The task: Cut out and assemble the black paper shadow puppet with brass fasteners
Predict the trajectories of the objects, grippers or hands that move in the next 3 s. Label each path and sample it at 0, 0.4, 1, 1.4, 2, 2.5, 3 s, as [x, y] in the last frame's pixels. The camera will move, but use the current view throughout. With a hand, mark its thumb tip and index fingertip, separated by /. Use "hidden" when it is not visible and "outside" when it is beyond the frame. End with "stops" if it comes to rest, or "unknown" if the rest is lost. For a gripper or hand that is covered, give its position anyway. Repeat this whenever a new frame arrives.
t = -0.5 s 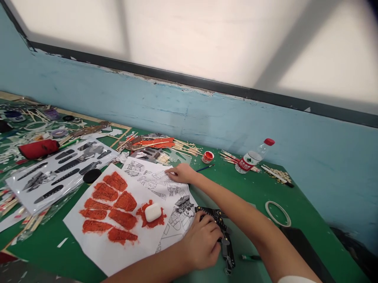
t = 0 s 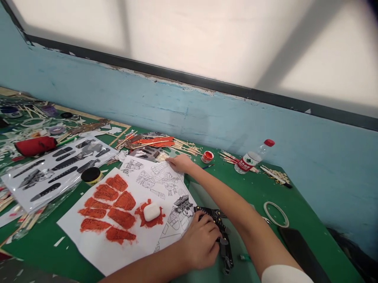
black paper shadow puppet: [221, 228] [221, 228] [221, 227] [220, 226] [221, 226] [221, 226] [220, 218]
white sheet with red paint patches: [110, 219] [110, 219] [110, 219] [110, 219] [110, 219] [110, 219] [103, 227]
small white rounded block: [151, 211] [151, 211] [151, 211] [151, 211] [151, 211] [151, 211] [147, 219]
left hand: [216, 244]/[221, 241] [216, 244]/[221, 242] [216, 244]/[220, 241] [216, 244]/[220, 242] [217, 244]/[220, 241] [217, 247]/[220, 242] [218, 251]/[229, 235]
right hand: [170, 162]/[168, 161] [174, 169]/[170, 168] [171, 163]/[169, 163] [172, 162]/[170, 162] [171, 161]/[170, 162] [167, 175]/[164, 169] [150, 210]/[148, 194]

